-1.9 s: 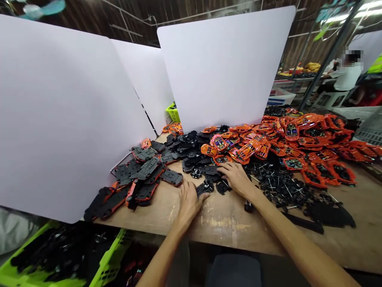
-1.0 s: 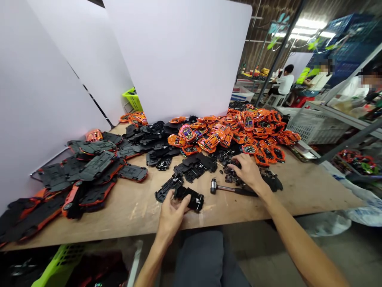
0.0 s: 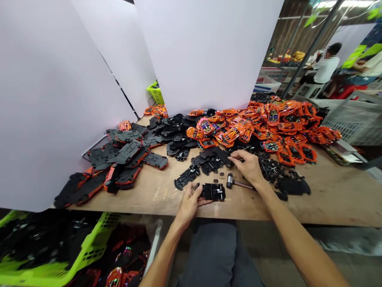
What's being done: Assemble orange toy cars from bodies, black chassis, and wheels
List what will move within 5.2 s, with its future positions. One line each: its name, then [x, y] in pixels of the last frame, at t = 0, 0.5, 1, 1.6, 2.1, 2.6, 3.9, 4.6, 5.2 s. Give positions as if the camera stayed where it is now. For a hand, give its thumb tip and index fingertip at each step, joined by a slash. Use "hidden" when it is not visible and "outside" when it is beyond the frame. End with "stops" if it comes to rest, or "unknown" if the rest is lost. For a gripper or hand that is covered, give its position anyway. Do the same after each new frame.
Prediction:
black car chassis: [209, 192] [215, 192] [209, 197] [205, 194] [202, 198] [214, 201] [205, 209] [211, 193] [222, 197]
orange car body: hidden hidden [243, 132] [237, 133] [231, 173] [237, 189] [202, 201] [209, 201] [223, 200]
metal axle with black wheels: [230, 158] [211, 187] [207, 197] [199, 191] [195, 197] [205, 201] hidden hidden hidden
left hand: [205, 185]/[196, 189] [209, 184]/[204, 188] [208, 192]/[204, 190] [204, 191]/[194, 189] [200, 195]/[191, 191] [209, 202]/[201, 198] [205, 198]/[202, 200] [206, 206]/[202, 199] [220, 206]/[220, 201]
right hand: [232, 155]/[232, 157] [212, 178]/[213, 179] [205, 186]/[204, 188] [223, 130]/[228, 128] [231, 178]/[226, 154] [238, 197]/[235, 183] [210, 214]/[204, 194] [220, 206]/[218, 192] [226, 202]/[226, 198]

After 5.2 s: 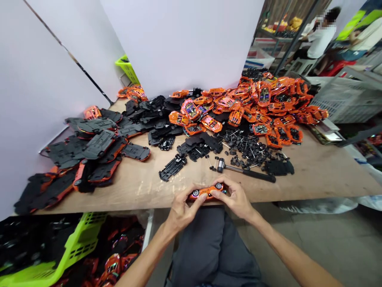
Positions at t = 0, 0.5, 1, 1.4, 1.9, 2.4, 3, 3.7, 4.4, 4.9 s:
small black-handled hammer: [245, 171] [245, 171] [245, 171] [245, 171] [245, 171] [236, 170] [223, 193] [216, 192] [245, 180] [250, 185]
black car chassis: [208, 187] [205, 187] [202, 187] [200, 186] [207, 188] [211, 219] [200, 215] [199, 215] [202, 216] [208, 199]
orange car body: [208, 193] [214, 193] [202, 193] [202, 192] [206, 194] [204, 225] [198, 240] [195, 238] [213, 217] [209, 194]
left hand: [206, 197]/[207, 192] [215, 195]/[211, 189] [207, 202]/[199, 189] [206, 194]/[203, 189] [205, 194]/[207, 192] [212, 234]/[212, 221] [198, 215]/[209, 209] [197, 214]/[207, 207] [210, 218]/[209, 204] [213, 200]/[213, 188]
right hand: [212, 192]/[212, 188] [213, 192]/[216, 186] [210, 213]/[218, 180] [217, 192]/[207, 190] [213, 193]/[212, 188] [230, 175]/[228, 169] [225, 199]/[212, 191] [217, 190]/[206, 191] [234, 189]/[232, 179] [217, 196]/[220, 187]

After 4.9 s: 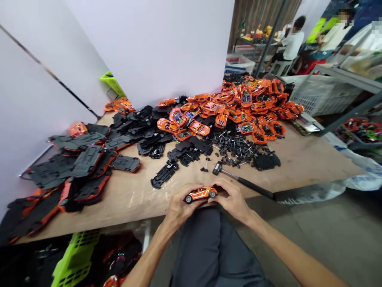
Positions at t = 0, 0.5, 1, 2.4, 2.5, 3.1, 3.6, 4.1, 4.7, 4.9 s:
black car chassis: [201, 199] [193, 192] [197, 216] hidden hidden hidden hidden hidden hidden hidden
orange car body: [201, 194] [187, 191] [204, 207] [105, 145] [77, 138] [113, 123] stops
black car chassis: [164, 175] [164, 175] [164, 175] [164, 175] [164, 175] [162, 175] [187, 181] [189, 182] [188, 186] [187, 186]
orange car body: [199, 128] [199, 128] [199, 128] [199, 128] [199, 128] [199, 128] [199, 128] [199, 128] [196, 124] [211, 136]
metal axle with black wheels: hidden hidden hidden hidden hidden [202, 166] [189, 181] [181, 184] [177, 186] [176, 186]
left hand: [205, 199]/[204, 187] [198, 193]/[195, 184] [208, 217]/[202, 216] [73, 151]/[83, 159] [75, 147]/[75, 156] [169, 179]/[167, 177] [185, 180]/[186, 180] [182, 182]/[178, 178] [181, 181]/[178, 185] [180, 183]/[178, 186]
right hand: [209, 194]/[211, 186] [206, 189]/[205, 180] [207, 198]/[205, 181] [200, 171]/[199, 167] [195, 169]/[194, 165] [205, 168]/[205, 161] [191, 191]/[187, 169] [180, 199]/[176, 170] [192, 126]/[193, 116] [198, 132]/[203, 128]

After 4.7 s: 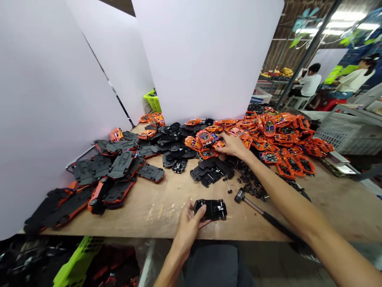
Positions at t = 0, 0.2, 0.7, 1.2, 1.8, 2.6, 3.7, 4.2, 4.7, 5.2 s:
black car chassis: [211, 210] [209, 210] [204, 216] [198, 220] [203, 224] [228, 218] hidden [217, 205] [222, 214] [221, 225]
orange car body: [221, 146] [235, 160] [219, 192] [210, 210] [204, 214] [228, 224] [223, 212] [215, 212] [222, 221] [236, 229]
metal axle with black wheels: [201, 207] [200, 208] [194, 214] hidden hidden hidden hidden hidden hidden hidden
left hand: [207, 203]/[201, 207] [206, 205]/[200, 208] [201, 213]/[193, 215] [188, 201]/[198, 207] [200, 208]/[194, 213] [231, 226]/[228, 222] [234, 224]/[223, 210] [217, 215]/[213, 207] [222, 219]/[222, 218] [239, 259]/[234, 229]
right hand: [218, 147]/[220, 138] [225, 154]/[229, 152] [229, 188]/[213, 182] [209, 229]/[207, 202] [203, 232]/[201, 208] [238, 225]/[235, 216] [235, 227]/[236, 208] [228, 218]/[225, 210] [229, 220]/[230, 214] [232, 229]/[232, 223]

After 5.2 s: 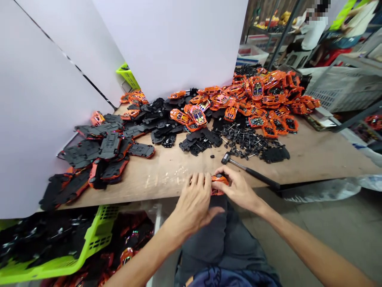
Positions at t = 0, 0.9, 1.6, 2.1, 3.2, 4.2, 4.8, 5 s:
small black-handled hammer: [250, 171] [220, 184] [228, 171] [246, 166] stops
black car chassis: [207, 184] [204, 201] [204, 199] [204, 197] [208, 188] hidden hidden hidden
orange car body: [218, 184] [207, 218] [204, 218] [217, 195] [205, 182] [73, 132] stops
black car chassis: hidden hidden hidden hidden hidden [154, 129] [170, 158] [175, 170]
metal axle with black wheels: hidden hidden hidden hidden hidden [210, 153] [213, 149] [198, 166]
left hand: [218, 203]/[213, 183] [203, 200]/[211, 193] [203, 198]/[211, 193] [211, 197]/[209, 187] [217, 195]/[210, 182] [159, 128]/[148, 127] [170, 152]/[169, 150] [165, 151]/[181, 155]
right hand: [214, 184]/[214, 180] [228, 183]/[211, 175] [229, 178]/[213, 171] [230, 181]/[227, 168] [217, 187]/[215, 178] [209, 147]/[208, 144] [213, 153]/[212, 154] [199, 173]/[201, 168]

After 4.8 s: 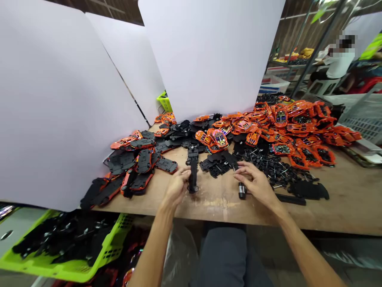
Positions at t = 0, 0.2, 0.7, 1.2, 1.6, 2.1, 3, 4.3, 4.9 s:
black car chassis: [193, 175] [197, 189] [208, 216] [216, 199] [215, 191] [210, 200] [206, 213] [237, 205] [233, 200]
orange car body: [218, 138] [218, 138] [218, 138] [218, 138] [219, 135] [219, 168] [211, 203] [237, 211] [247, 210]
metal axle with black wheels: [235, 172] [220, 188] [214, 200] [209, 196] [208, 189] [202, 197] hidden hidden hidden
left hand: [194, 170]/[193, 168] [190, 169]/[204, 174] [201, 202]/[197, 197] [210, 192]/[202, 185] [211, 186]/[201, 183] [206, 192]/[198, 194] [198, 193]/[199, 199] [238, 212]/[237, 209] [249, 218]/[243, 216]
right hand: [235, 176]/[234, 177] [221, 196]/[223, 191] [211, 213]/[211, 194] [209, 209]/[205, 190] [216, 142]/[225, 134] [232, 174]/[219, 166] [211, 213]/[206, 198] [242, 209]/[241, 206] [246, 211]/[248, 205]

